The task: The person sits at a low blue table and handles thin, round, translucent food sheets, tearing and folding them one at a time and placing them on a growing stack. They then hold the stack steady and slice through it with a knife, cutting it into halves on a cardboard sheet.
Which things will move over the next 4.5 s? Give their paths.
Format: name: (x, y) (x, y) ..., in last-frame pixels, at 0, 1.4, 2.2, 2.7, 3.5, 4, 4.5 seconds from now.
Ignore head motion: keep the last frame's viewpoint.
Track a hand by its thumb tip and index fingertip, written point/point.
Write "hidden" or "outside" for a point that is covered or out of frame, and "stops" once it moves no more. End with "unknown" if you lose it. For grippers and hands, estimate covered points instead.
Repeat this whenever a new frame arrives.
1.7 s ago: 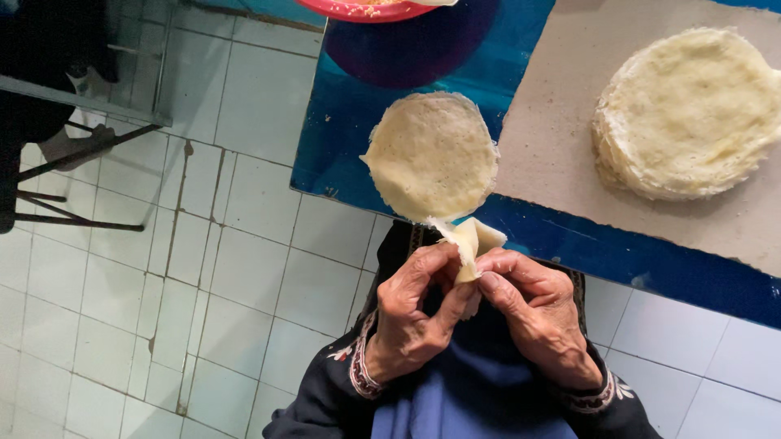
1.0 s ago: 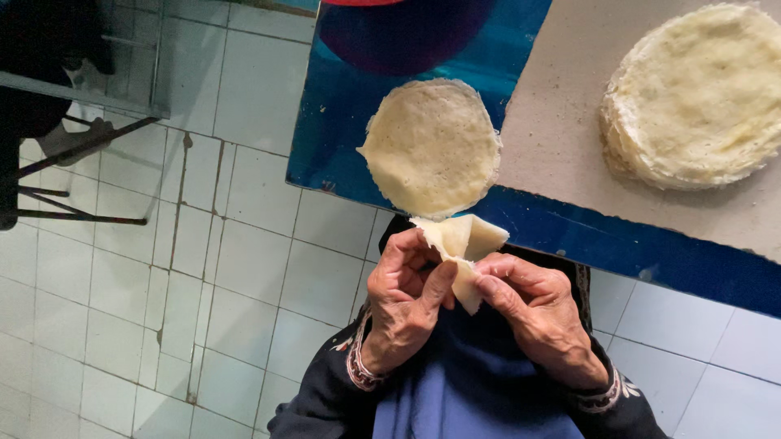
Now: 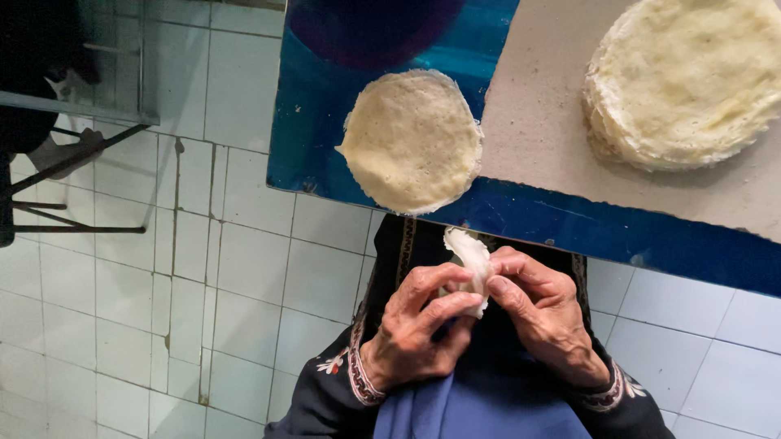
thin round pastry sheet: (475, 262) (469, 276) (478, 293) (482, 302) (486, 296) (482, 286) (483, 281)
thin round pastry sheet: (467, 259) (461, 273) (471, 293) (474, 302) (471, 296) (468, 286) (458, 281)
left hand: (464, 312)/(472, 292) (467, 298)/(456, 286) (466, 288)/(463, 278) (474, 290)/(468, 281) (468, 286)/(463, 274) (469, 285)/(465, 278) (455, 273)/(451, 263)
right hand: (491, 284)/(478, 276) (481, 309)/(487, 284) (487, 301)/(484, 282) (499, 291)/(494, 281) (510, 283)/(499, 273) (487, 294)/(490, 276) (503, 280)/(496, 265)

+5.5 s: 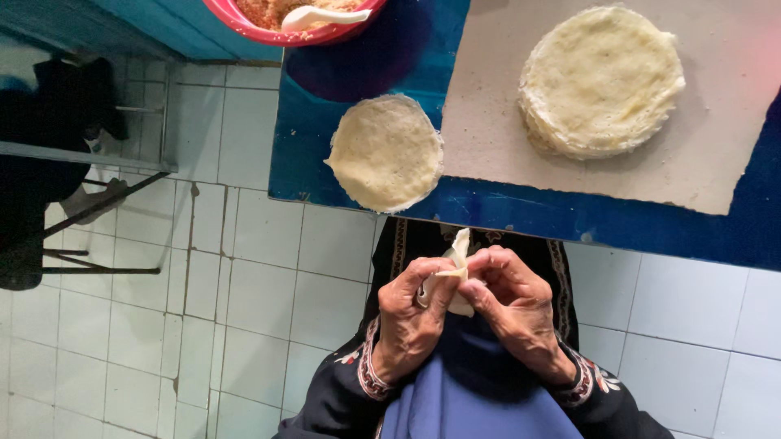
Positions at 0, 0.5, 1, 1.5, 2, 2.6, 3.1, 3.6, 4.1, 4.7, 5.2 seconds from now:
thin round pastry sheet: (460, 273) (463, 278) (455, 262) (457, 262) (448, 277) (454, 267) (447, 267) (447, 266) (450, 269) (444, 281) (444, 262)
thin round pastry sheet: (448, 273) (448, 277) (449, 263) (452, 263) (438, 275) (439, 272) (439, 273) (437, 271) (438, 269) (431, 274) (434, 268)
left hand: (453, 278)/(449, 271) (448, 275)/(445, 266) (457, 279)/(454, 272) (454, 279)/(448, 271) (438, 274)/(442, 272) (447, 276)/(440, 267) (445, 270)/(441, 259) (447, 272)/(441, 258) (443, 271)/(438, 260) (425, 268)/(438, 266) (443, 275)/(441, 267)
right hand: (468, 290)/(469, 270) (484, 274)/(476, 267) (469, 276)/(470, 267) (461, 280)/(466, 267) (457, 290)/(462, 269) (452, 300)/(460, 277) (456, 290)/(455, 270) (455, 285)/(456, 271) (456, 289)/(456, 276) (459, 274)/(453, 274) (452, 278)/(462, 256)

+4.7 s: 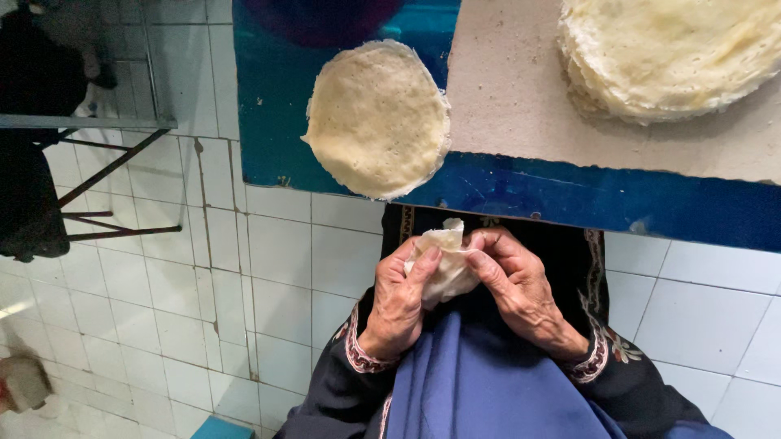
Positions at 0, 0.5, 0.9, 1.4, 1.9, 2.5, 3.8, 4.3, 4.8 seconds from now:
thin round pastry sheet: (456, 265) (454, 250) (458, 255) (459, 254) (452, 249) (456, 255) (465, 258) (463, 249) (454, 260)
thin round pastry sheet: (441, 256) (443, 257) (450, 263) (452, 260) (440, 255) (436, 256) (442, 250) (430, 250) (422, 260)
left hand: (434, 253)/(449, 247) (453, 266)/(451, 257) (457, 270)/(457, 259) (456, 272)/(454, 265) (457, 262)/(446, 252) (441, 266)/(435, 251) (451, 254)/(447, 239) (431, 257)/(426, 246) (432, 265)/(424, 246)
right hand: (474, 256)/(467, 253) (465, 266)/(476, 244) (471, 261)/(475, 251) (471, 268)/(473, 256) (486, 258)/(479, 251) (477, 269)/(479, 259) (487, 251)/(478, 243) (461, 277)/(452, 251) (464, 279)/(455, 255)

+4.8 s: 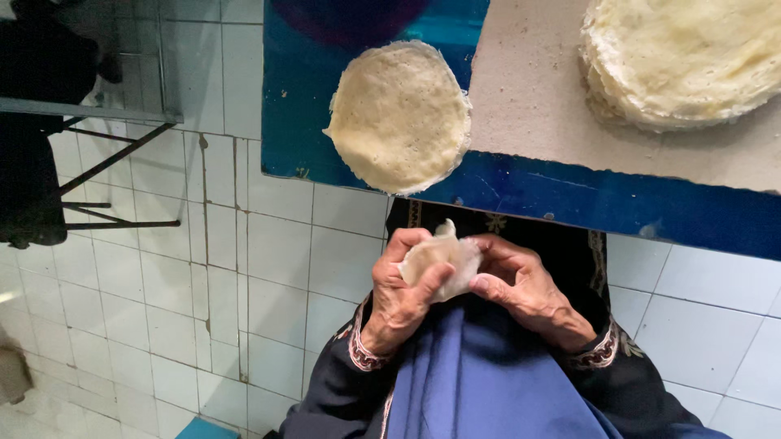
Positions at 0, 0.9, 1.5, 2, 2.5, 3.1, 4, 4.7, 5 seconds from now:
thin round pastry sheet: (463, 260) (469, 255) (476, 272) (488, 269) (564, 282) outside (714, 3) stops
thin round pastry sheet: (431, 259) (437, 252) (417, 274) (387, 275) (345, 259) (394, 114) (394, 112) (520, 214) (526, 245)
left hand: (442, 263)/(435, 245) (450, 253)/(446, 243) (418, 258)/(416, 251) (374, 261)/(375, 253) (343, 252)/(344, 236) (386, 67)/(390, 65) (400, 98)/(406, 84) (475, 183)/(482, 182) (488, 198)/(498, 199)
right hand: (471, 280)/(462, 256) (463, 276)/(460, 254) (490, 269)/(480, 255) (511, 269)/(502, 252) (591, 289)/(582, 277) outside (594, 167)/(619, 116) (594, 203)/(564, 207) (609, 219)/(574, 223)

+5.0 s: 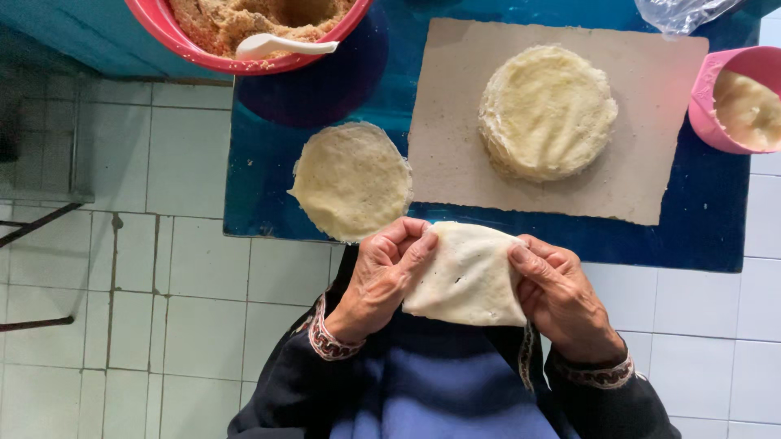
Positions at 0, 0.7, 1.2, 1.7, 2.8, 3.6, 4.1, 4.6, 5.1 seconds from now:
thin round pastry sheet: (466, 276) (524, 240) (577, 169) (542, 113) (553, 109) stops
thin whitish pastry sheet: hidden hidden hidden hidden (368, 227) (387, 256) (403, 262) (420, 259) (434, 283)
thin yellowish pastry sheet: (353, 180) (353, 180) (353, 180) (353, 180) (341, 224) (367, 266) (378, 271) (375, 280) (385, 280)
left hand: (431, 239)/(439, 240) (481, 248)/(485, 237) (545, 147)/(537, 138) (520, 73)/(515, 67) (351, 267)/(350, 242) (358, 279)/(368, 266) (370, 282)/(375, 266) (375, 277)/(380, 267) (379, 273)/(385, 264)
right hand: (521, 247)/(498, 254) (574, 253)/(566, 244) (638, 134)/(634, 129) (586, 68)/(599, 63) (411, 251)/(405, 246) (408, 278)/(411, 266) (419, 281)/(415, 271) (438, 277)/(425, 268) (459, 277)/(447, 271)

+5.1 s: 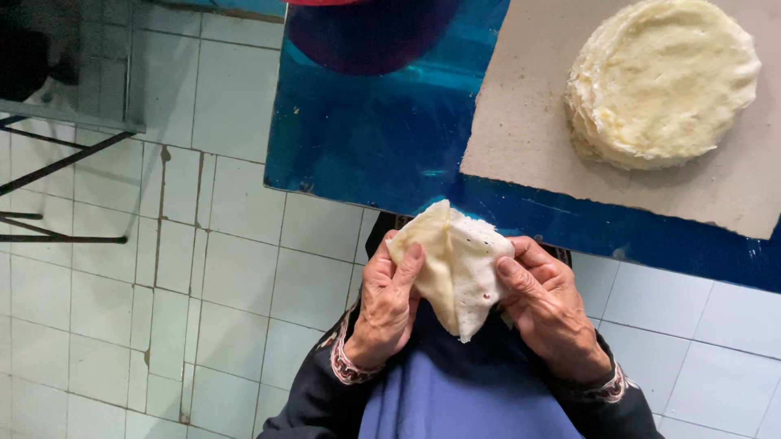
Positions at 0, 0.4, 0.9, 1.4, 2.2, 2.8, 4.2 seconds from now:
thin whitish pastry sheet: (481, 268) (484, 273) (493, 279) (617, 273) (667, 61) (662, 80) (662, 80)
thin yellowish pastry sheet: (430, 260) (445, 271) (427, 274) (339, 260) (362, 262) (460, 286) (448, 199)
left hand: (420, 248)/(427, 238) (459, 269)/(458, 256) (397, 250)/(408, 235) (310, 234)/(326, 215) (342, 245)/(351, 227) (428, 269)/(455, 252) (426, 249)/(434, 221)
right hand: (506, 263)/(493, 254) (479, 284)/(468, 265) (522, 275)/(506, 257) (647, 258)/(628, 245) (629, 121)/(628, 103) (487, 296)/(478, 250) (439, 253)/(445, 242)

